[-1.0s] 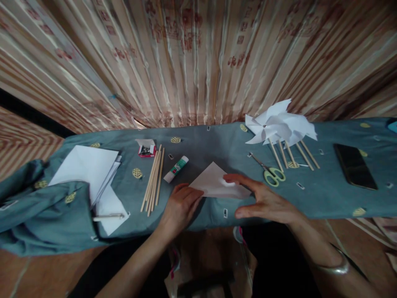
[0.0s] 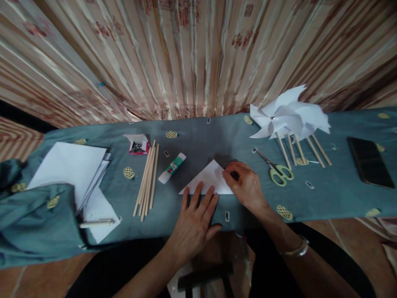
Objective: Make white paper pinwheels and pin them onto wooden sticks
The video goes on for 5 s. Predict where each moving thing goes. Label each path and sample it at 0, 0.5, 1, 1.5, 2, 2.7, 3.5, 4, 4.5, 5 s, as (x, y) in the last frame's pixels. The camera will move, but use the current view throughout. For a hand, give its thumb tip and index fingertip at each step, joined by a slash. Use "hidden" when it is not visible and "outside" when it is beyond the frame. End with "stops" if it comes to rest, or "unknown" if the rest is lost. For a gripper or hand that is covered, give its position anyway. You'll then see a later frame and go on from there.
white square paper sheet: (211, 180) (211, 181) (211, 180) (215, 181) (215, 180) (226, 180) (218, 192) (217, 188) stops
right hand: (226, 172)/(224, 176) (227, 171)/(224, 175) (220, 191)/(224, 172) (253, 191)/(254, 173) (236, 188)/(234, 183) (229, 213)/(220, 207) (241, 200)/(239, 203) (237, 191)/(235, 189) stops

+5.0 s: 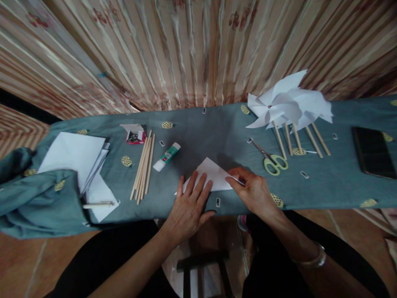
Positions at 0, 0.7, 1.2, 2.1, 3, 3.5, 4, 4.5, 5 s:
white square paper sheet: (209, 177) (209, 177) (208, 175) (209, 177) (208, 178) (208, 176) (206, 170) (212, 179) (192, 150)
green-handled scissors: (270, 159) (270, 159) (270, 159) (270, 159) (270, 159) (270, 159) (270, 159) (268, 157) (259, 161)
left hand: (216, 212)/(212, 182) (216, 212)/(211, 182) (216, 212)/(210, 182) (214, 212)/(216, 186) (183, 215)/(185, 194) (169, 209)/(169, 191) (182, 189)/(181, 174) (197, 182)/(191, 176) (174, 155)/(167, 151)
right hand: (229, 177)/(227, 175) (229, 177)/(227, 174) (213, 187)/(218, 169) (237, 196)/(222, 186) (226, 185)/(224, 168) (223, 185)/(224, 170) (238, 179)/(232, 177) (276, 163)/(271, 154) (266, 169)/(264, 164)

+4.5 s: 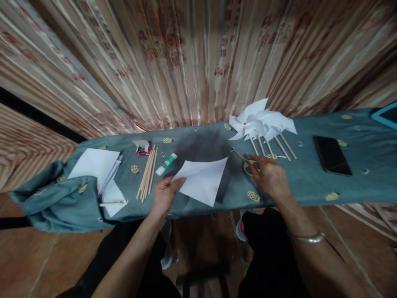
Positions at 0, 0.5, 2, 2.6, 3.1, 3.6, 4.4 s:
white square paper sheet: (202, 180) (185, 157) (187, 150) stops
green-handled scissors: (246, 162) (241, 166) (213, 189) stops
left hand: (187, 179)/(184, 176) (171, 160)/(166, 158) (173, 157)/(170, 155) (173, 158)/(170, 156) (173, 158)/(170, 157) (172, 159)/(169, 155) (175, 160)/(172, 158)
right hand: (250, 165)/(247, 159) (245, 171)/(244, 168) (210, 198)/(202, 190) (211, 198)/(203, 190) (210, 196)/(204, 190) (208, 198)/(203, 190) (207, 197)/(203, 189)

